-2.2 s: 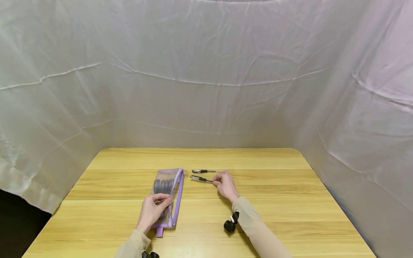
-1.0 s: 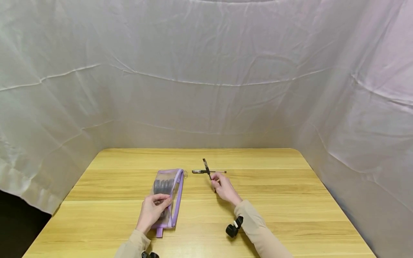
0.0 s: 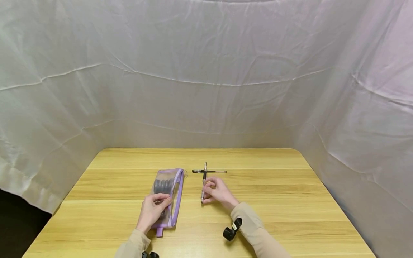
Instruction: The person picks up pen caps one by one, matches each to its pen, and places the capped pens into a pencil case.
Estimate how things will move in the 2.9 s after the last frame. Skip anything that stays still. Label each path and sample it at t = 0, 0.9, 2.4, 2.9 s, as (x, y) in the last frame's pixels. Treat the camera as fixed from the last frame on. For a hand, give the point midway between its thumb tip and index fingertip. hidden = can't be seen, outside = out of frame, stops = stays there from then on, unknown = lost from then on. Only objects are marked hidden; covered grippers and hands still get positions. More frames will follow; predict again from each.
black capped gel pen: (204, 184) (179, 194) (174, 197) (174, 197)
right hand: (204, 186) (179, 196) (214, 174) (215, 176)

